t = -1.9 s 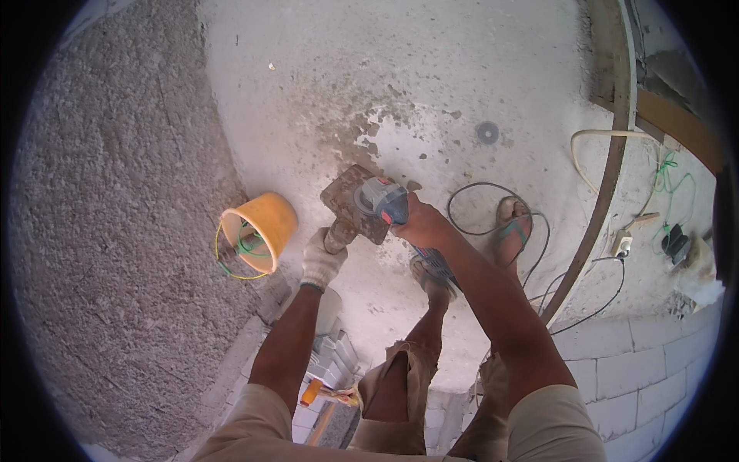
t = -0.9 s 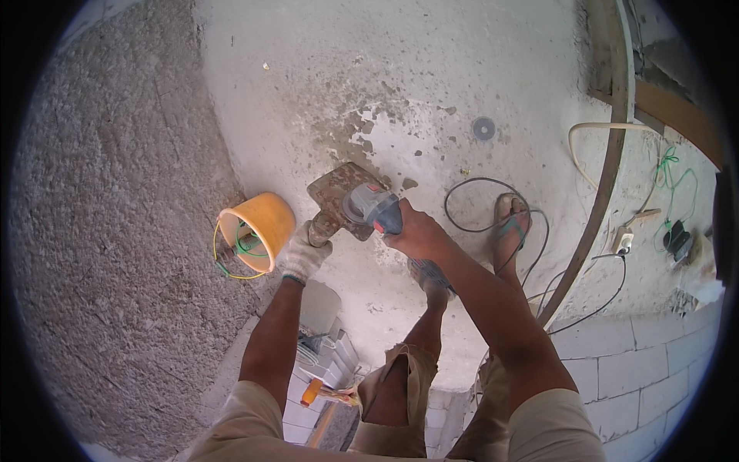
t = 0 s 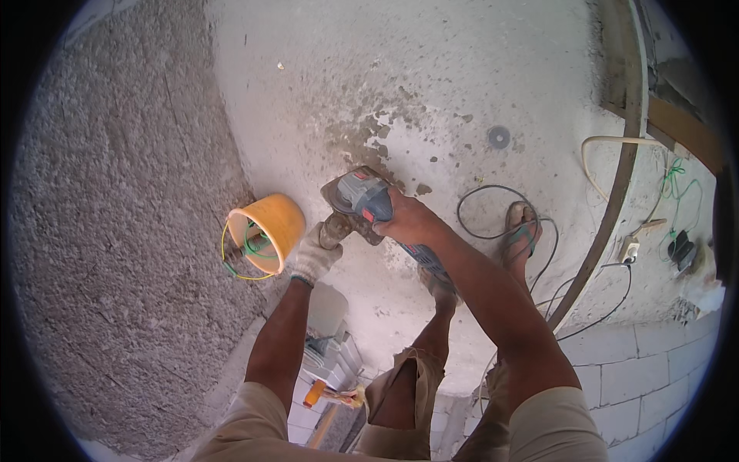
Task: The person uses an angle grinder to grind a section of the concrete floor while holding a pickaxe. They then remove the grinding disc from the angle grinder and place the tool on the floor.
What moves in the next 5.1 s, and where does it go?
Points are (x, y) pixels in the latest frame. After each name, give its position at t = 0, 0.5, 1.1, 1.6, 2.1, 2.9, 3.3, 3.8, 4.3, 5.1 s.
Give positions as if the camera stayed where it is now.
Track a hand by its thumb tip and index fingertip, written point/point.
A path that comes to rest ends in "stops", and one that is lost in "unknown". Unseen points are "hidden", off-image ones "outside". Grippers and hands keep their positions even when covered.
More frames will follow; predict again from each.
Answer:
blue angle grinder: (380, 207) (380, 194) (395, 207) (391, 205) (398, 208) (392, 206) (386, 198) (380, 191) (384, 185) (373, 182)
silver segmented grinding disc: (344, 194) (346, 187) (361, 198) (358, 194) (369, 196) (363, 196) (360, 185) (352, 182) (360, 177) (350, 178)
right hand: (380, 226)/(395, 189) (376, 216)/(392, 179) (390, 229)/(406, 200) (389, 228)/(401, 202) (396, 228)/(414, 206) (391, 227)/(411, 202) (379, 218)/(400, 192) (377, 212)/(398, 185) (379, 208)/(398, 182) (372, 205)/(391, 178)

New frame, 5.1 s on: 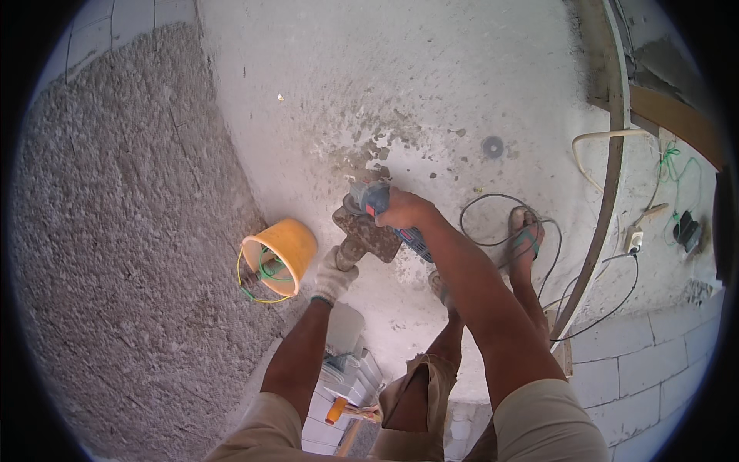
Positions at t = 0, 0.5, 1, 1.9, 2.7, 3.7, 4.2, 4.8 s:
blue angle grinder: (378, 202) (377, 210) (395, 206) (382, 210) (392, 221) (401, 229) (493, 264) (587, 352)
wooden-handled pickaxe: (357, 241) (357, 242) (358, 237) (354, 240) (354, 237) (353, 235) (370, 238) (345, 272)
silver segmented grinding disc: (356, 200) (350, 207) (373, 201) (355, 205) (363, 213) (368, 221) (458, 245) (570, 311)
left hand: (355, 264)/(349, 250) (357, 265)/(350, 253) (356, 262)/(350, 249) (354, 264)/(348, 250) (353, 262)/(347, 248) (354, 261)/(347, 247) (367, 264)/(355, 247) (391, 384)/(385, 369)
right hand: (378, 224)/(395, 197) (376, 231)/(392, 199) (393, 229)/(409, 200) (381, 231)/(395, 199) (391, 242)/(403, 207) (403, 253)/(414, 220) (475, 279)/(496, 257) (570, 366)/(594, 338)

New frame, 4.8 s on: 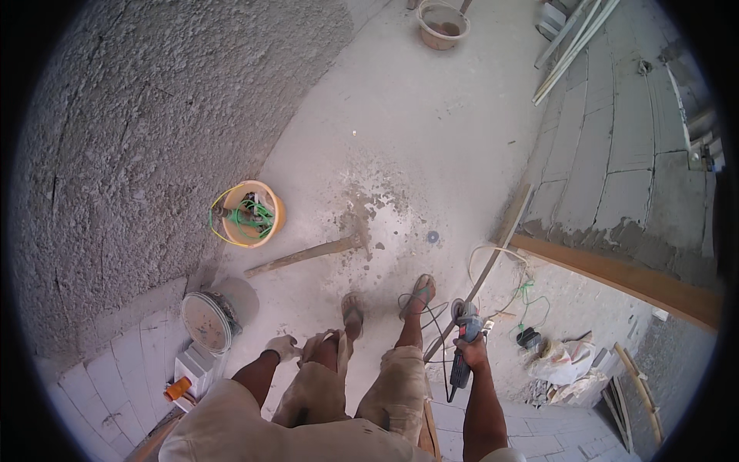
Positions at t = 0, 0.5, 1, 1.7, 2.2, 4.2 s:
blue angle grinder: (466, 337) (467, 377) (424, 387) (330, 397) (292, 414) (216, 331)
silver segmented grinding disc: (458, 311) (463, 349) (424, 358) (329, 368) (300, 396) (219, 287)
left hand: (304, 352)/(296, 342) (269, 364)/(268, 353) (250, 349)/(249, 331) (276, 423)/(299, 406) (271, 426)/(285, 421) (207, 368)/(210, 334)
right hand: (457, 341)/(469, 333) (450, 380)/(469, 369) (379, 376)/(404, 355) (305, 392)/(334, 382) (282, 418)/(316, 408) (302, 420)/(310, 418)

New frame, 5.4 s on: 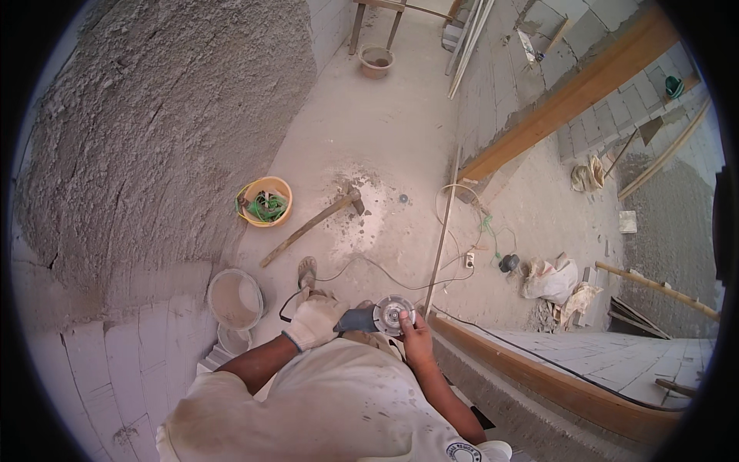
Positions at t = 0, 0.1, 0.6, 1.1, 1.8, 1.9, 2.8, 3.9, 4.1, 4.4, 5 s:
blue angle grinder: (359, 320) (358, 323) (342, 348) (336, 348) (293, 302) (284, 300) (276, 279) (281, 264) (278, 263) (273, 265) (263, 265)
silver segmented grinding disc: (394, 315) (396, 315) (397, 327) (397, 317) (345, 277) (334, 282) (335, 281) (343, 259) (338, 257) (334, 255) (317, 238)
left hand: (344, 324)/(340, 312) (346, 330)/(343, 318) (375, 348)/(392, 321) (373, 337)/(390, 318) (323, 297)/(346, 283) (318, 295)/(343, 278) (304, 285)/(336, 271) (307, 264)/(341, 251) (304, 263)/(338, 250) (300, 261)/(334, 248) (298, 261)/(332, 244)
right hand: (401, 314)/(395, 314) (406, 310)/(397, 310) (411, 316)/(416, 301) (399, 305)/(407, 289) (332, 277)/(346, 256) (321, 287)/(328, 261) (325, 257)/(339, 258) (338, 266)/(345, 247) (336, 268)/(340, 251) (335, 269)/(340, 247) (323, 253)/(313, 239)

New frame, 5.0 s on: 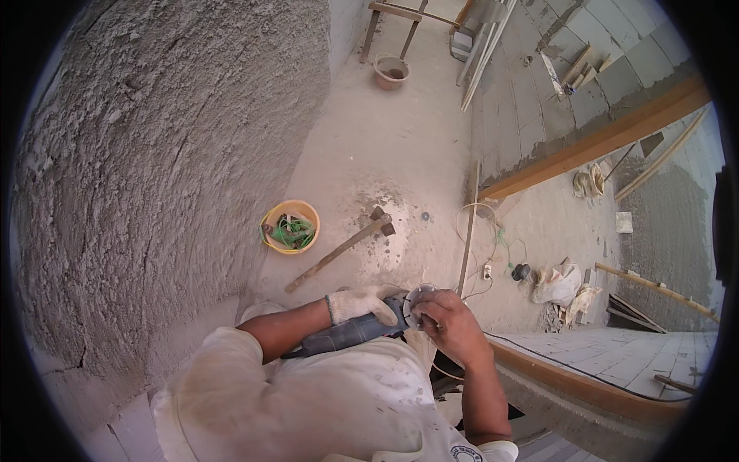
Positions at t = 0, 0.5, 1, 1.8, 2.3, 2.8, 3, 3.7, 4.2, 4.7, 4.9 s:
blue angle grinder: (356, 330) (389, 300) (373, 302) (350, 337) (376, 311) (395, 297) (393, 279) (400, 291) (448, 308) (444, 309) (443, 304)
silver segmented grinding disc: (420, 306) (436, 253) (388, 197) hidden hidden hidden hidden hidden hidden hidden hidden
small dark abrasive disc: (425, 216) (425, 216) (425, 216) (425, 216) (429, 221) (423, 270) (440, 285) (480, 265) (498, 295) (500, 293) (510, 285)
left hand: (392, 323)/(413, 297) (415, 280)/(421, 252) (383, 286)/(382, 263) (352, 333)/(358, 330) (376, 304)/(379, 315) (395, 285)/(397, 289) (395, 271)/(401, 269) (418, 285)/(436, 270) (461, 308)/(477, 293) (468, 312)/(476, 297) (462, 305)/(473, 292)
right hand: (426, 318)/(419, 309) (452, 243)/(456, 254) (398, 200)/(404, 206) (347, 213)/(349, 213) (428, 226)/(436, 219) (423, 269)/(425, 270) (440, 284)/(442, 284) (488, 260)/(485, 256) (489, 316)/(500, 302) (490, 318)/(499, 303) (503, 308)/(509, 295)

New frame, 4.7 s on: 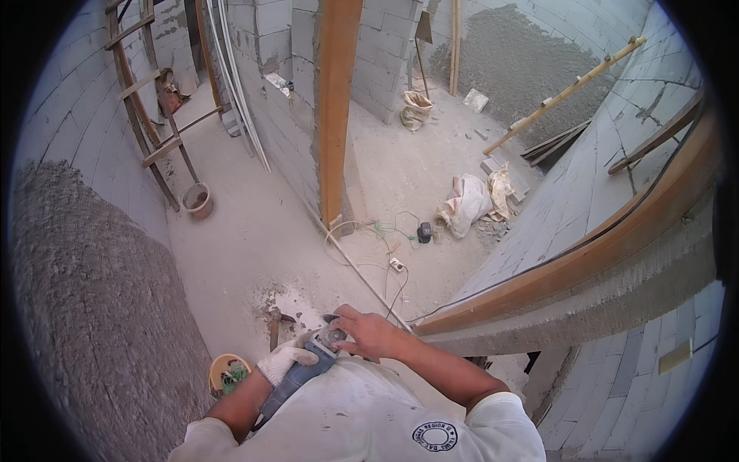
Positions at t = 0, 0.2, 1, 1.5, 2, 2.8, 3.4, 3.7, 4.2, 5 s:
blue angle grinder: (299, 372) (293, 369) (284, 368) (292, 371) (296, 373) (291, 377) (287, 376) (289, 375) (294, 376) (299, 376)
small dark abrasive disc: (331, 319) (317, 314) (317, 325) (317, 317) (318, 316) (301, 320) (301, 324) (314, 318) (325, 330) (325, 334)
left hand: (313, 360)/(325, 335) (302, 360)/(317, 335) (294, 359)/(309, 334) (303, 358)/(315, 329) (307, 360)/(317, 330) (301, 358)/(311, 333) (297, 360)/(309, 335) (299, 359)/(314, 335) (306, 363)/(323, 333) (306, 362)/(322, 337)
right hand: (336, 347)/(334, 328) (326, 338)/(323, 322) (314, 334)/(319, 327) (322, 338)/(325, 322) (329, 341)/(322, 323) (317, 341)/(312, 323) (317, 343)/(310, 331) (323, 339)/(317, 324) (337, 330)/(338, 325) (330, 331)/(331, 323)

